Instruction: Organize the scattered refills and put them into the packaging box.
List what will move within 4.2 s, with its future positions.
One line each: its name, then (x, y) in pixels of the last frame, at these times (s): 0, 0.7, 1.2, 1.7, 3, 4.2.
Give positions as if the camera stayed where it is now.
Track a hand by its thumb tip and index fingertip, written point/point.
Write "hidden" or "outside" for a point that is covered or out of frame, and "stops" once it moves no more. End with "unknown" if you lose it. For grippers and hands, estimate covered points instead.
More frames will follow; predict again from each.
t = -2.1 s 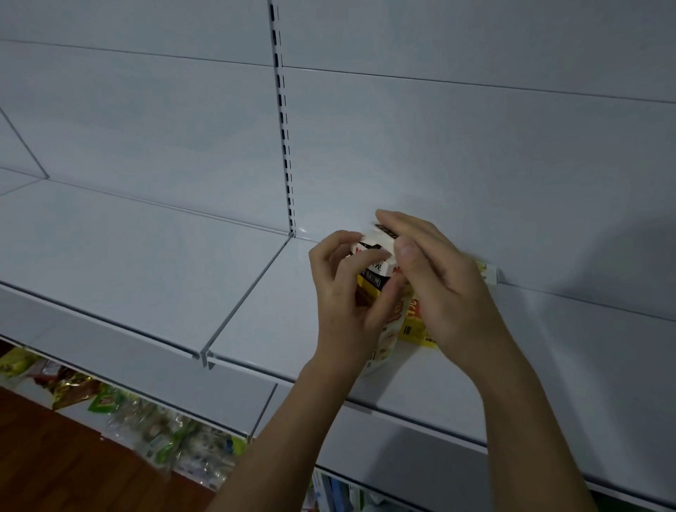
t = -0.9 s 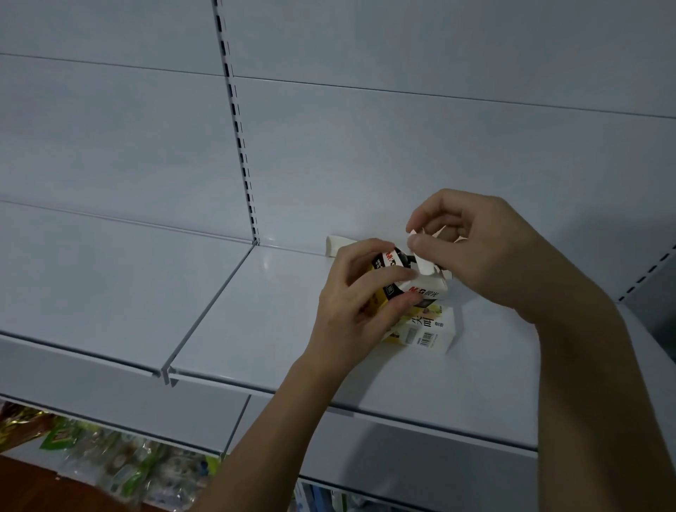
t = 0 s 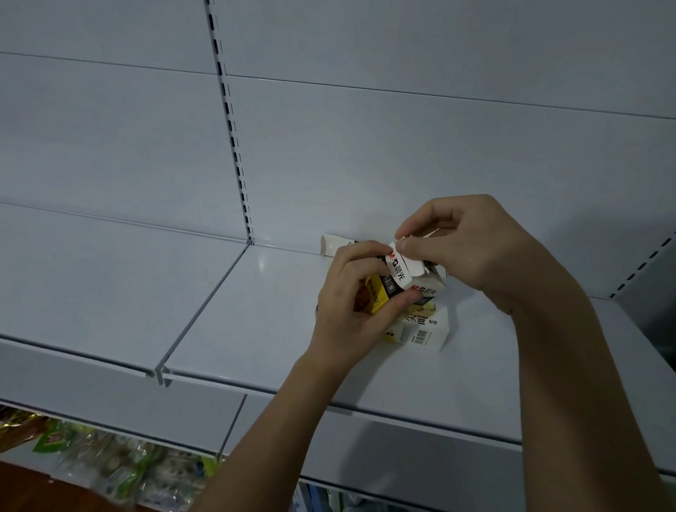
yellow and white pen refill box: (384, 289) (378, 285) (375, 284) (351, 289) (336, 284) (330, 295)
left hand: (414, 285)/(390, 265) (409, 280)/(383, 261) (408, 277)/(383, 259) (367, 256)/(347, 225) (360, 259)/(347, 223) (360, 286)/(361, 241)
right hand: (394, 241)/(396, 238) (395, 232)/(390, 232) (386, 230)/(384, 233) (366, 228)/(354, 238) (364, 234)/(342, 215) (365, 265)/(366, 245)

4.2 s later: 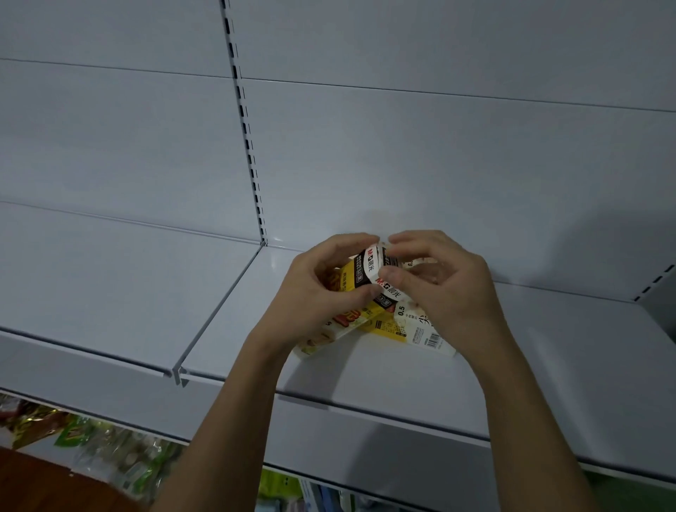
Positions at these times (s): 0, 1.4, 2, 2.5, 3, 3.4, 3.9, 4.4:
yellow and white pen refill box: (349, 299) (403, 291) (396, 289) stops
yellow and white pen refill box: (387, 261) (387, 261) (387, 261) (415, 233) (354, 157) (212, 218) (118, 268) (108, 275)
left hand: (376, 289)/(377, 244) (342, 276)/(344, 285) (321, 254)/(315, 246) (358, 236)/(361, 242) (326, 146)/(288, 115) (287, 206)/(286, 198) (278, 246)/(273, 240) (294, 256)/(277, 230)
right hand: (381, 268)/(383, 247) (446, 309)/(446, 290) (470, 288)/(474, 276) (430, 273)/(432, 242) (332, 234)/(341, 213) (304, 181)/(295, 155) (276, 249)/(261, 234) (283, 252)/(262, 244)

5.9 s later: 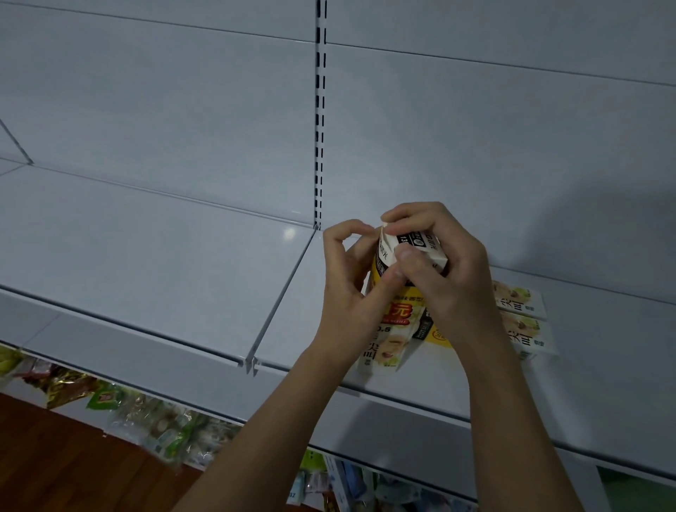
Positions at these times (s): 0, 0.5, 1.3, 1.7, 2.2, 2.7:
yellow and white pen refill box: (399, 298) (390, 299) (388, 291) (344, 215) (483, 238) (485, 264)
left hand: (403, 257)/(375, 227) (389, 256)/(369, 235) (389, 253)/(376, 215) (280, 192)/(274, 206) (417, 231)/(431, 219) (439, 263)/(429, 255)
right hand: (401, 245)/(384, 232) (394, 244)/(372, 232) (394, 237)/(414, 181) (394, 258)/(423, 216) (532, 258)/(550, 232) (529, 290)/(521, 281)

